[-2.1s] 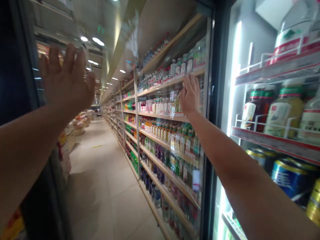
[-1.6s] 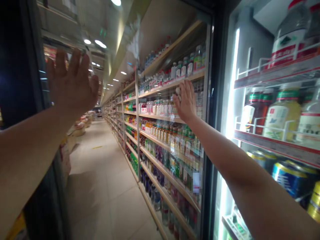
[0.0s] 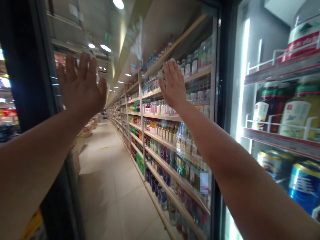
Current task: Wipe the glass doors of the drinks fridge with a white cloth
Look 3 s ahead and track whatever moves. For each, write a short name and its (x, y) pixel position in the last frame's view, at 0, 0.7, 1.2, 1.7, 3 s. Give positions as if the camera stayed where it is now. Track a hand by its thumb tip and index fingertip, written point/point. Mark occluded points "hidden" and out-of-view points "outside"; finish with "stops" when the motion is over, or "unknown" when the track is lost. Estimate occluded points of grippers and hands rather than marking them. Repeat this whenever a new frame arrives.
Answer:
white cloth: (166, 71) (148, 59) (135, 63) (123, 84) (144, 75)
right hand: (160, 80)/(163, 65) (139, 67)/(142, 51) (133, 76)/(129, 59) (124, 95)/(125, 97) (146, 89)/(136, 75)

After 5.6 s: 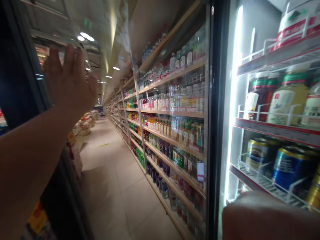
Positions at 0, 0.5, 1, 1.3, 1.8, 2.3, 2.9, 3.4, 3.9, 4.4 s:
white cloth: hidden hidden hidden (170, 96) (153, 91) (151, 66) (150, 70) (133, 74) (135, 85) (153, 82)

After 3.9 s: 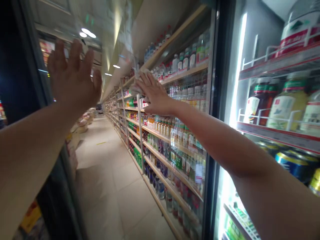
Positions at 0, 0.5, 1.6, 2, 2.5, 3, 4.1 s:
white cloth: (139, 84) (158, 82) (161, 62) (159, 65) (144, 76) (135, 81) (141, 82)
left hand: (102, 77)/(93, 50) (103, 75)/(93, 50) (102, 76)/(94, 51) (102, 77)/(98, 52) (103, 78)/(97, 53) (104, 80)/(97, 54) (103, 84)/(92, 55)
right hand: (143, 108)/(134, 80) (160, 85)/(151, 80) (160, 76)/(151, 62) (159, 80)/(149, 65) (150, 88)/(137, 75) (145, 91)/(129, 82) (149, 90)/(135, 83)

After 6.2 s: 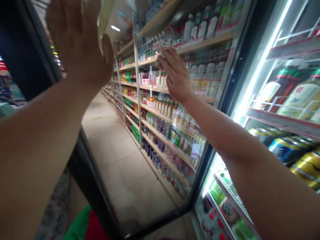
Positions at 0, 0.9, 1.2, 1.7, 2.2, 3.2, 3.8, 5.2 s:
white cloth: (164, 57) (145, 68) (126, 80) (117, 68) (129, 53) (124, 79) (159, 69) (171, 71)
black-framed glass fridge door: hidden (137, 103) (145, 106) (147, 107) (144, 109) (167, 103) (175, 105) (166, 109)
right hand: (166, 74)/(154, 59) (148, 86)/(133, 66) (129, 88)/(115, 73) (125, 81)/(106, 65) (121, 65)/(117, 62) (128, 88)/(119, 85) (160, 86)/(148, 83) (167, 88)/(157, 75)

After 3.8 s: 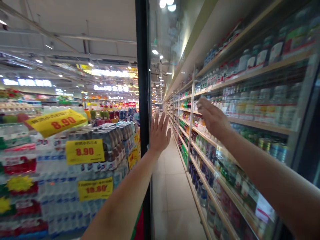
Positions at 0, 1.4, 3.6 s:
white cloth: (202, 105) (211, 105) (198, 94)
black-framed glass fridge door: (215, 130) (206, 132) (195, 123)
left hand: (169, 129)/(169, 116) (168, 128)/(167, 115) (183, 95)/(178, 76)
right hand: (201, 116)/(194, 114) (208, 117)/(200, 109) (204, 101)/(193, 97)

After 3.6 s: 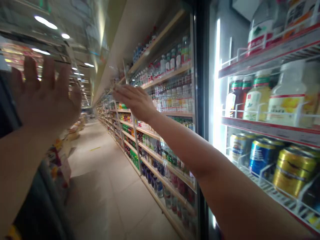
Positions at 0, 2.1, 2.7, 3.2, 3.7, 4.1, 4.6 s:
white cloth: (118, 92) (133, 86) (138, 114) (156, 130) (159, 137) (149, 143) (144, 140)
black-framed glass fridge door: (120, 127) hidden hidden (124, 128) (126, 146) (121, 140) (120, 131)
right hand: (127, 99)/(111, 95) (139, 100)/(126, 93) (145, 118)/(135, 113) (157, 138)/(149, 132) (160, 151)/(154, 142) (149, 156)/(143, 147) (142, 153)/(135, 145)

